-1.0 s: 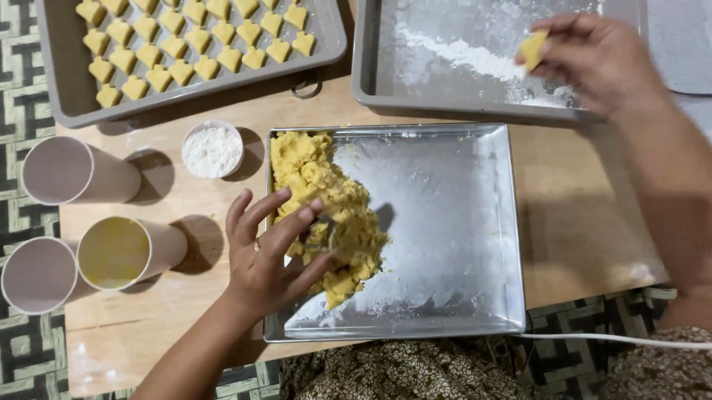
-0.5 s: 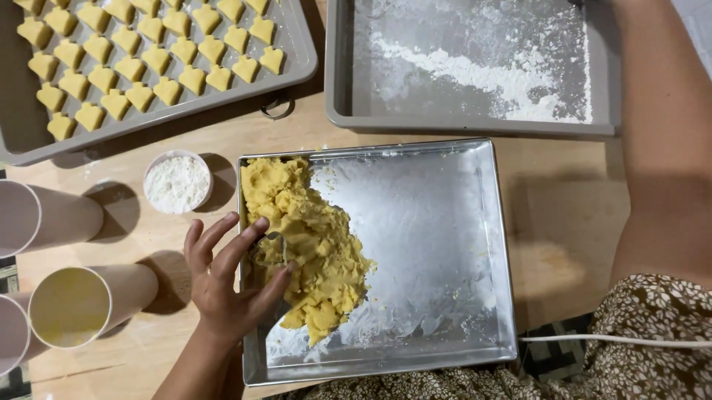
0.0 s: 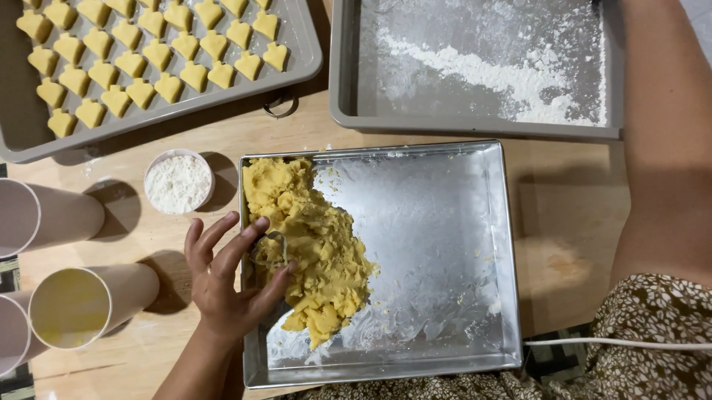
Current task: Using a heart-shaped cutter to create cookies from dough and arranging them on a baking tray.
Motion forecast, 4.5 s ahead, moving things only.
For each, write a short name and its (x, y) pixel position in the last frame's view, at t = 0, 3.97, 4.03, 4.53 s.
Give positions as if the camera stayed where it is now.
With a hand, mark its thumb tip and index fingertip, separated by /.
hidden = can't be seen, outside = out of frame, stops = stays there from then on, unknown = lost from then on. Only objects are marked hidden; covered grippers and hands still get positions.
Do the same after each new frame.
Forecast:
small metal cookie cutter: (270, 250) (390, 270) stops
right hand: (620, 14)/(623, 3) (386, 289)/(365, 270) (376, 281)/(356, 266) (311, 273)/(288, 256)

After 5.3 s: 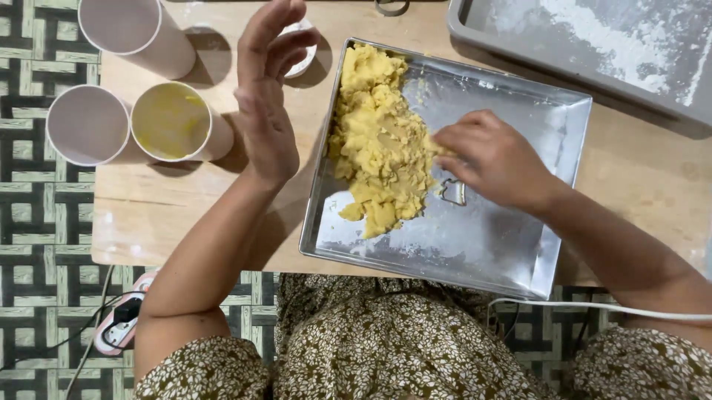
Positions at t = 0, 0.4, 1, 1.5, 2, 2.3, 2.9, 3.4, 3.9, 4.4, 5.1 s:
small lump of yellow dough: (438, 146) (481, 123) (481, 125) (481, 126) (481, 129) (479, 131) (479, 139) (481, 149) (456, 118) (496, 131) (488, 125)
left hand: (237, 96)/(282, 12) (289, 121)/(303, 44) (307, 122)/(320, 55) (312, 122)/(325, 61) (314, 128)/(330, 62) (317, 126)/(331, 63) (321, 125)/(336, 64) (326, 120)/(339, 65) (327, 121)/(338, 67) (340, 122)/(347, 75) (337, 120)/(342, 72)
right hand: (442, 156)/(435, 137) (494, 138)/(482, 118) (462, 150)/(450, 134) (408, 170)/(399, 150) (491, 142)/(485, 130) (496, 144)/(486, 138) (467, 154)/(468, 124) (485, 158)/(480, 146) (458, 123)/(453, 114) (537, 140)/(517, 119) (508, 146)/(491, 120)

